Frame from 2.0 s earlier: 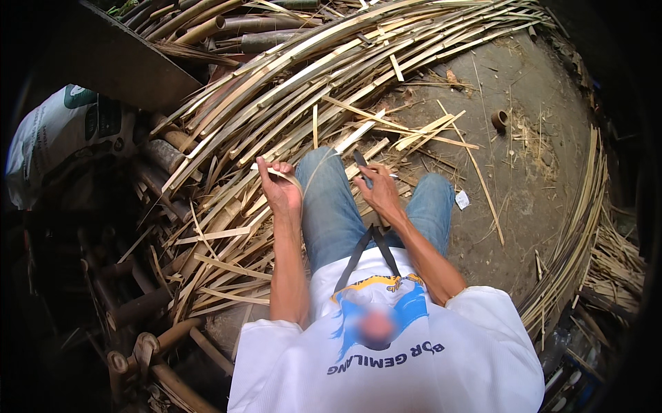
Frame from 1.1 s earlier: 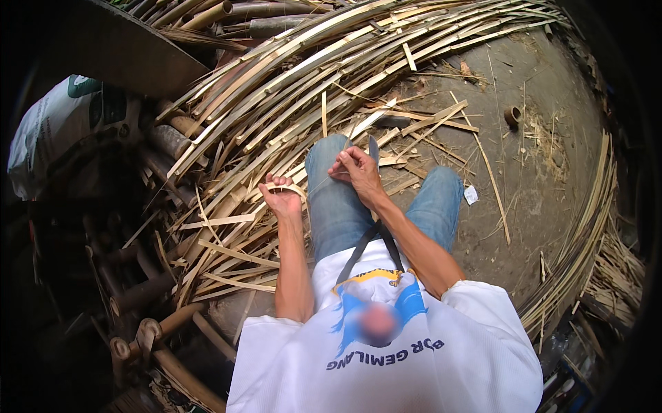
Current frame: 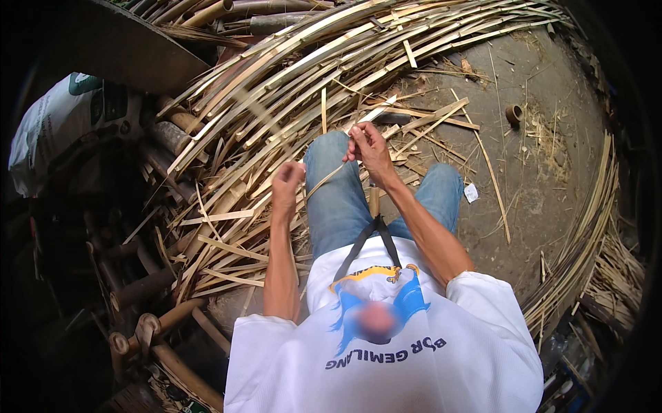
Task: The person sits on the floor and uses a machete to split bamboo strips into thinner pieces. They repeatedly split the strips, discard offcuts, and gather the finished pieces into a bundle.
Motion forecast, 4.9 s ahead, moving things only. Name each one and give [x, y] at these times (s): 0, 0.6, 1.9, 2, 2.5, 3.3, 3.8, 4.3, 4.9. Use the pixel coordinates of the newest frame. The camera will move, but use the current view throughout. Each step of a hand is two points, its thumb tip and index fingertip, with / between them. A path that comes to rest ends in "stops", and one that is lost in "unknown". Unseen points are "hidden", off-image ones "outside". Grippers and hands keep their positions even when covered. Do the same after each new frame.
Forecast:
machete with wooden handle: [374, 192] [374, 192] [388, 177] [383, 166] [342, 165] [349, 175] [340, 181] stops
short flat bamboo strip: [271, 129] [252, 202] [266, 174] [274, 165] [318, 202] [319, 178] [322, 179] stops
thin bamboo sliver: [329, 177] [406, 152] [429, 137] stops
left hand: [289, 163]/[294, 171] [268, 190]/[279, 200] [272, 169]/[281, 159] [287, 162]/[294, 149] [323, 200]/[316, 183] [314, 177]/[324, 188] [316, 174]/[329, 187] [319, 174]/[330, 187] [322, 177]/[330, 191]
right hand: [355, 128]/[350, 137] [445, 89]/[439, 90] [377, 180]/[379, 185] [369, 175]/[367, 182] [340, 184]/[345, 188] [350, 185]/[338, 175] [353, 180]/[345, 218] [352, 181]/[347, 222] [352, 185]/[349, 224]

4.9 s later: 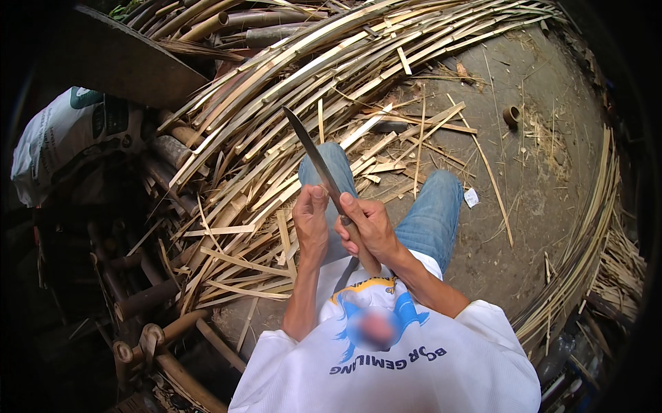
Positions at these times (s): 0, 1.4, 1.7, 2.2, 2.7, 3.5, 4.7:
machete with wooden handle: [331, 189] [345, 176] [341, 176] [370, 194] [401, 170] [380, 184] [380, 184]
short flat bamboo strip: [322, 190] [331, 185] [327, 181] [273, 198] [245, 195] [267, 123] [235, 189]
thin bamboo sliver: hidden hidden hidden [333, 196] [327, 177] [328, 118] [432, 110]
left hand: [318, 188]/[327, 202] [336, 183]/[336, 193] [302, 173]/[316, 178] [212, 190]/[234, 196] [231, 179]/[239, 180] [289, 147]/[292, 153] [269, 210]/[287, 216]
right hand: [346, 195]/[346, 233] [356, 177]/[335, 197] [355, 171]/[333, 181] [376, 182]/[362, 190] [407, 159]/[396, 169] [318, 148]/[314, 152] [426, 113]/[419, 111]

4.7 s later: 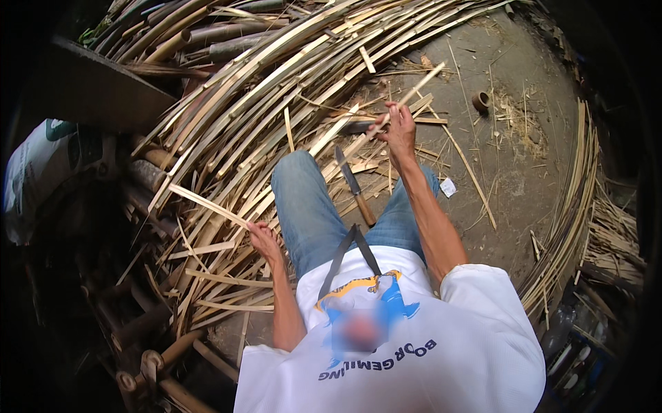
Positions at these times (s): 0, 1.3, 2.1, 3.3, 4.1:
short flat bamboo strip: [212, 205] [306, 139] stops
thin bamboo sliver: [399, 106] [390, 134] [426, 132] [374, 115] [453, 139]
left hand: [247, 223]/[266, 227] [317, 174]/[304, 159] [321, 213]/[303, 192] [319, 215]/[305, 191] [414, 130]/[422, 128]
right hand: [393, 109]/[386, 109] [448, 161]/[447, 164] [414, 140]/[415, 138] [369, 124]/[374, 125] [449, 171]/[447, 177]

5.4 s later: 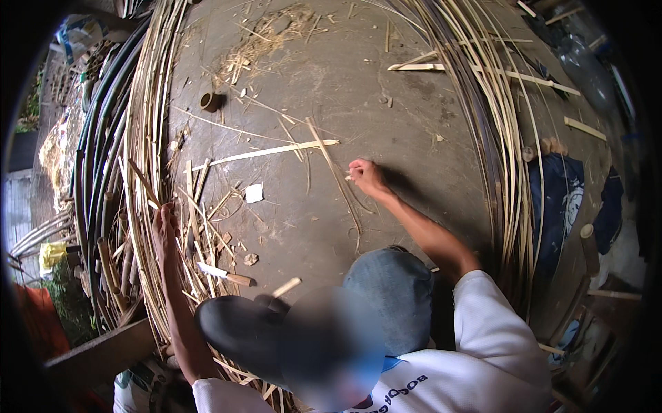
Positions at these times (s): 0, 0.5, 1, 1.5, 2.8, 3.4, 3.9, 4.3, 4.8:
thin bamboo sliver: [333, 170] [345, 173] [364, 165] [328, 200] [344, 193] stops
bundle of long bamboo strips: [486, 155] [486, 155] [486, 155] [496, 154] [506, 178] [490, 193] [469, 187] [486, 197] [480, 197]
left hand: [163, 211]/[172, 209] [280, 189]/[285, 189] [362, 173]/[365, 175] [316, 178]/[312, 185] [456, 170]/[467, 191] [445, 171]/[465, 189] [438, 173]/[457, 188] [443, 171]/[465, 186] [431, 171]/[454, 185]
right hand: [345, 171]/[347, 170] [346, 185]/[348, 186] [369, 205]/[370, 207] [498, 179]/[508, 177] [514, 210]/[515, 213] [507, 200]/[508, 203] [480, 189]/[479, 198] [451, 205]/[457, 201] [501, 206]/[522, 200]

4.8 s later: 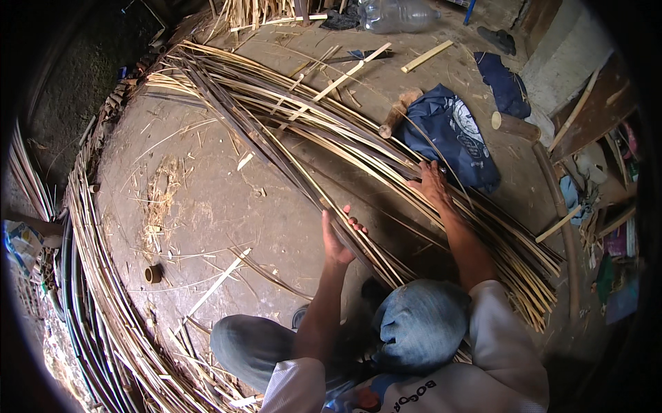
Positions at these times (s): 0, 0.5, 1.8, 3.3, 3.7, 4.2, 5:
bundle of long bamboo strips: [331, 212] [329, 213] [338, 210] [332, 215] [336, 221] [339, 207] [367, 164]
left hand: [322, 213]/[347, 207] [320, 216]/[347, 208] [326, 211]/[357, 205] [314, 217]/[350, 205] [314, 214]/[352, 200] [314, 205]/[356, 188] [390, 154]/[392, 163]
right hand: [409, 183]/[423, 162] [416, 178]/[423, 169] [390, 214]/[389, 209] [394, 216]/[396, 197] [403, 198]/[407, 194] [444, 182]/[447, 181] [440, 247]/[435, 227]

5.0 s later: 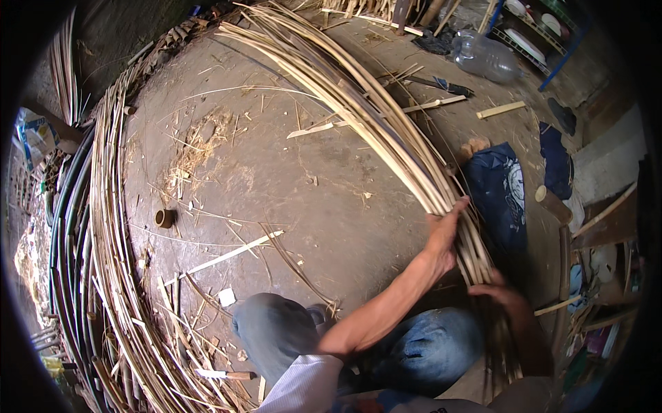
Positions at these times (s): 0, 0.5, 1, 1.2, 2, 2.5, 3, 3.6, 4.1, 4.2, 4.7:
bundle of long bamboo strips: [434, 196] [361, 138] [347, 140] [348, 121] [386, 39] [249, 103] [272, 195] [292, 195] [365, 264] [362, 263] [370, 304]
left hand: [464, 198]/[457, 204] [315, 147]/[374, 148] [317, 151]/[386, 133] [306, 133]/[394, 104] outside [214, 66]/[264, 91] [270, 196]/[284, 201] [256, 190]/[294, 173] [272, 171]/[285, 170] [261, 161]/[278, 158] [246, 209]/[261, 174]
right hand: [469, 293]/[469, 273] [477, 353]/[490, 316] [432, 370]/[468, 333] [453, 368]/[490, 338] [494, 365]/[526, 346] [422, 361]/[426, 333] [403, 315]/[395, 323] [397, 328]/[408, 303] [386, 306]/[399, 285] [363, 292]/[371, 268] [434, 284]/[444, 260]

